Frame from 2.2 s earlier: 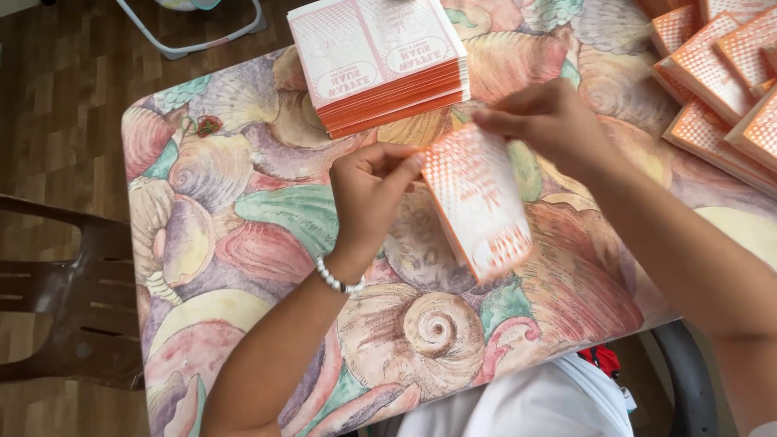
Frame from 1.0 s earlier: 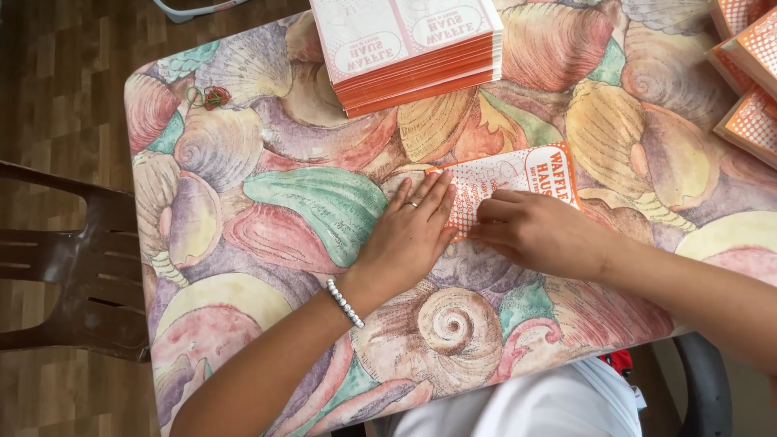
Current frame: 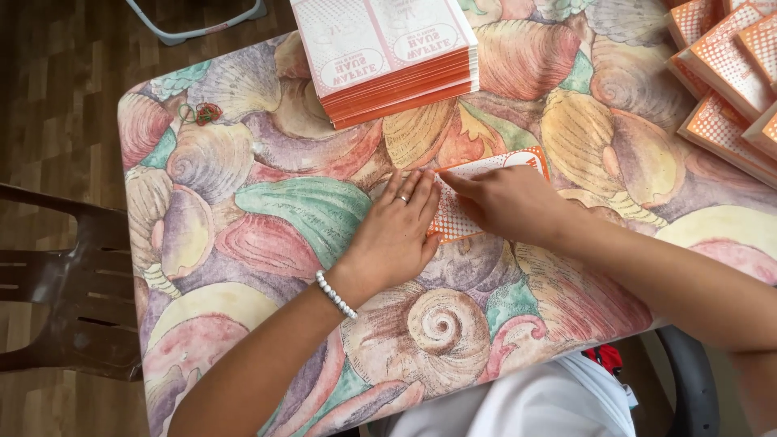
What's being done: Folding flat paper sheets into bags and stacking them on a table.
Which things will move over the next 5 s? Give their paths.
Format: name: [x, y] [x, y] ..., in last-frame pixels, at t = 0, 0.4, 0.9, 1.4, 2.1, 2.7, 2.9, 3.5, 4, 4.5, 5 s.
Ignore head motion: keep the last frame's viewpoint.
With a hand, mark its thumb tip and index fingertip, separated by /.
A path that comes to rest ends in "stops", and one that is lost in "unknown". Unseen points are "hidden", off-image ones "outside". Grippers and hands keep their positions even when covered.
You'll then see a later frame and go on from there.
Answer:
folded orange and white paper bag: [483, 194] [482, 197] [485, 194] [480, 194] [492, 199] [509, 182] [528, 233] outside [708, 48] stops
thin bunch of printed Waffle Haus sheets: [384, 34] [384, 34] [384, 34] [384, 34] [384, 34] [384, 34] [384, 34] [384, 34] [384, 34] [374, 8] [379, 9]
left hand: [444, 237]/[437, 189] [440, 240]/[440, 189] [443, 239]/[438, 187] [441, 240]/[440, 187] [441, 177]/[434, 174] [453, 156]/[452, 164] [500, 203]/[519, 152] [393, 95]/[368, 43] [358, 68]/[359, 63] [344, 57]/[307, 38] [334, 61]/[331, 55]
right hand: [462, 197]/[445, 180] [533, 170]/[524, 164] [537, 234]/[532, 232] [473, 189]/[455, 170] [519, 160]/[517, 133] [622, 142]/[638, 103] [519, 193]/[548, 202] outside [369, 75]/[364, 63] [363, 49]/[375, 56] [378, 40]/[379, 43]

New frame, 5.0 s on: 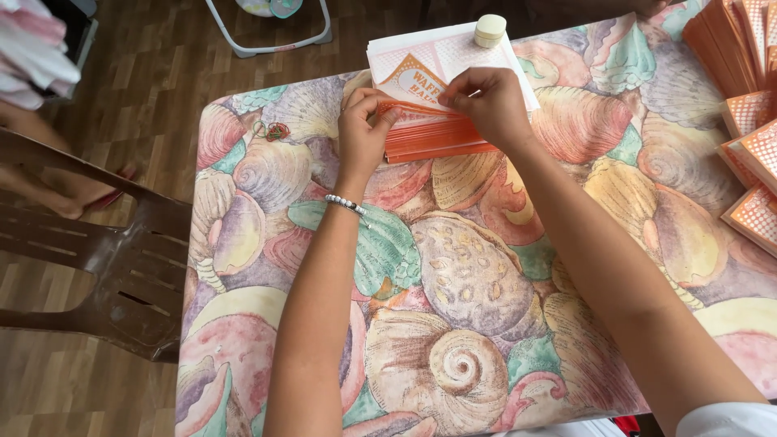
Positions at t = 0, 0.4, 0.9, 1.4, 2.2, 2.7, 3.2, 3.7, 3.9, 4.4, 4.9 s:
thin bunch of printed Waffle Haus sheets: [447, 69] [444, 72] [446, 74] [447, 71] [447, 74] [431, 115] [442, 103] [514, 138] [533, 147] stops
small cream round jar: [489, 30] [489, 30] [489, 30] [489, 30] [489, 30] [476, 57] [484, 29] [487, 35] stops
left hand: [399, 108]/[398, 103] [408, 110]/[382, 85] [406, 126]/[401, 122] [405, 118]/[404, 117] [400, 117]/[401, 114] [375, 120]/[395, 109] [376, 114]/[389, 101] [445, 144]/[459, 123] [425, 134]/[421, 86] [472, 159]/[470, 141] [459, 158]/[467, 142]
right hand: [442, 97]/[443, 100] [429, 111]/[430, 110] [431, 99]/[440, 108] [423, 117]/[425, 114] [428, 109]/[414, 87] [441, 99]/[446, 78] [480, 30]/[479, 7] [560, 150]/[560, 120] [580, 163]/[594, 148] [577, 171]/[606, 147] [576, 174]/[611, 146]

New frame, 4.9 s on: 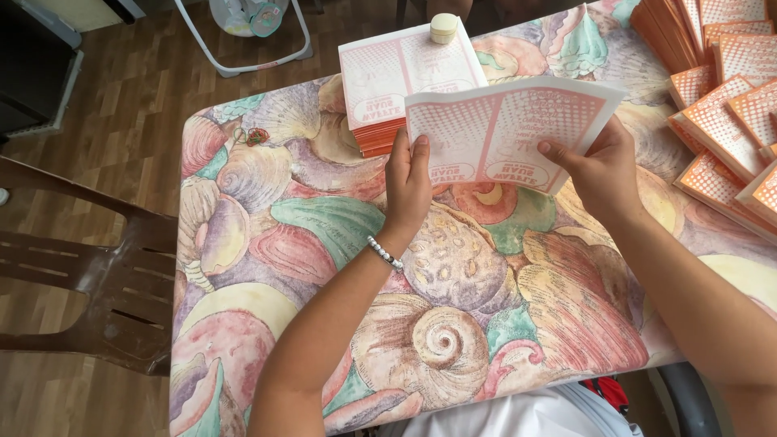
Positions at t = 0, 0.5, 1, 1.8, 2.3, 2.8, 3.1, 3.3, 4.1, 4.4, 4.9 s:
thin bunch of printed Waffle Haus sheets: [495, 134] [495, 135] [494, 133] [487, 152] [516, 279] [501, 266] stops
left hand: [421, 139]/[428, 125] [419, 142]/[425, 149] [419, 147]/[425, 134] [418, 150]/[423, 163] [422, 253]/[425, 239] [426, 218]/[434, 211] [425, 216]/[429, 215] [425, 215]/[430, 217] [434, 216]/[427, 224] [433, 222]/[427, 231] [436, 219]/[431, 223]
right hand: [530, 146]/[558, 117] [539, 147]/[557, 117] [533, 153]/[550, 132] [458, 113]/[479, 103] [477, 197]/[479, 201] [468, 209]/[465, 212] [470, 207]/[465, 205] [479, 207]/[475, 208] [498, 231]/[466, 218] [497, 227]/[463, 216] [495, 225]/[456, 216]

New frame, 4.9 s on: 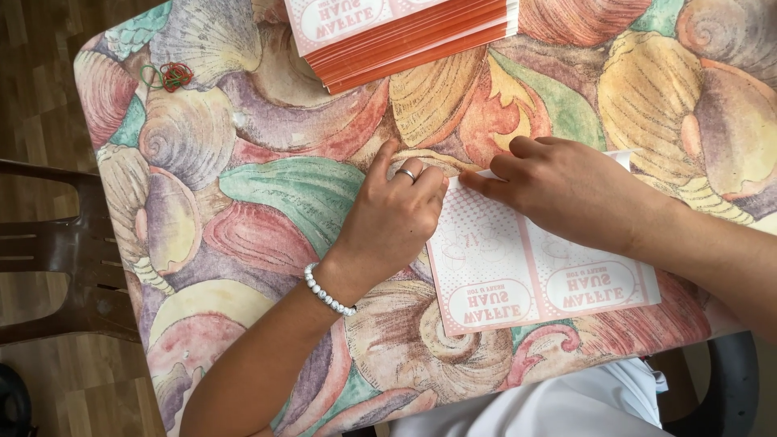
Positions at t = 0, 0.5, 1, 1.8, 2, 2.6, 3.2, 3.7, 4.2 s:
thin bunch of printed Waffle Haus sheets: [533, 245] [535, 248] [536, 246] [533, 247] [532, 247] [531, 248] [526, 247] [527, 237] [644, 174]
left hand: [440, 189]/[433, 194] [428, 203]/[461, 164] [436, 217]/[459, 179] [433, 215]/[474, 179] [430, 214]/[472, 180] [444, 224]/[472, 182] [429, 205]/[465, 181] [557, 207]/[538, 144] [570, 191]/[546, 180]
right hand: [521, 185]/[466, 176] [515, 189]/[466, 178] [515, 186]/[510, 181] [577, 171]/[575, 169] [606, 163]/[616, 174] [525, 187]/[516, 189] [611, 169]/[604, 169] [647, 147]/[637, 136] outside

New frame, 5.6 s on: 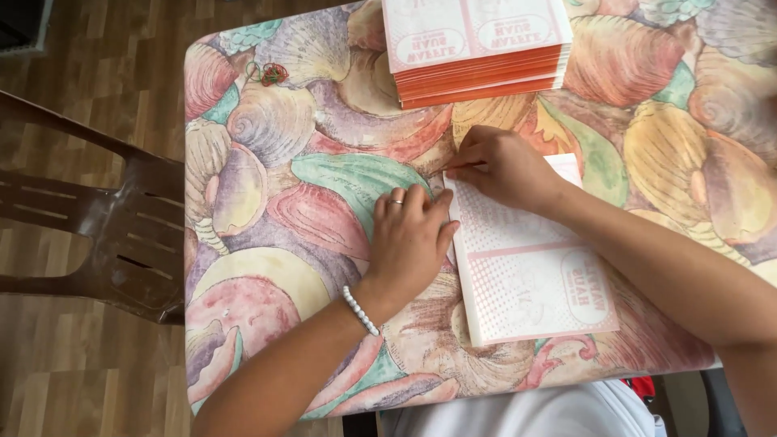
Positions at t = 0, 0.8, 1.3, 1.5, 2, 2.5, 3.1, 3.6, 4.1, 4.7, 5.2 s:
left hand: [458, 226]/[449, 196] [457, 227]/[449, 174] [458, 225]/[445, 181] [458, 226]/[445, 186] [458, 224]/[445, 188] [458, 226]/[447, 184] [460, 220]/[468, 157] [464, 225]/[478, 177] [468, 227]/[483, 176] [470, 225]/[493, 177] [471, 212]/[503, 173]
right hand: [452, 174]/[447, 163] [468, 187]/[467, 187] [474, 189]/[477, 192] [472, 188]/[478, 193] [473, 188]/[479, 195] [474, 187]/[481, 196] [476, 185]/[478, 194] [587, 176]/[548, 175] [579, 190]/[540, 182] [569, 193]/[531, 178] [573, 187]/[553, 178]

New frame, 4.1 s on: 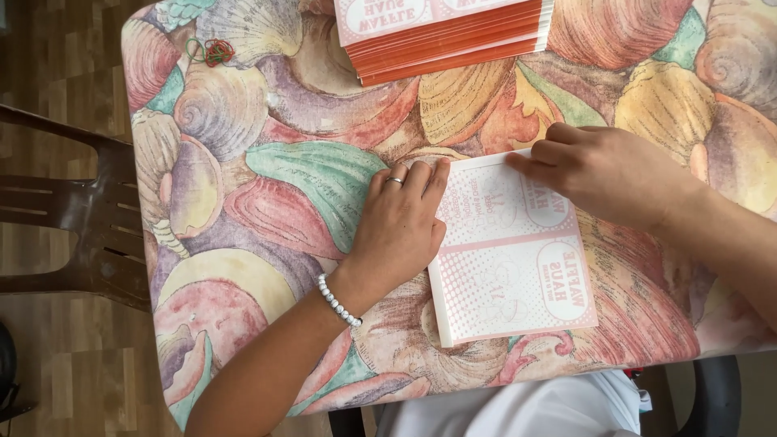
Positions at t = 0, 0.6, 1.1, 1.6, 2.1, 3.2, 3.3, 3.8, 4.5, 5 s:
thin bunch of printed Waffle Haus sheets: [506, 244] [507, 244] [510, 242] [504, 243] [505, 246] [507, 235] [514, 212] [553, 148] [539, 179] [527, 255]
left hand: [433, 216]/[447, 160] [436, 213]/[459, 160] [437, 198]/[472, 153] [437, 191]/[471, 156] [445, 193]/[465, 164] [456, 167]/[447, 164] [452, 143]/[442, 141] [464, 167]/[475, 148] [419, 114]/[446, 127] [509, 219]/[518, 185]
right hand: [559, 168]/[515, 160] [548, 171]/[506, 156] [552, 164]/[529, 155] [541, 173]/[539, 161] [496, 174]/[483, 168] [554, 154]/[559, 102] [553, 171]/[616, 54] [585, 144]/[609, 111] [629, 142]/[607, 152] [499, 231]/[509, 127]

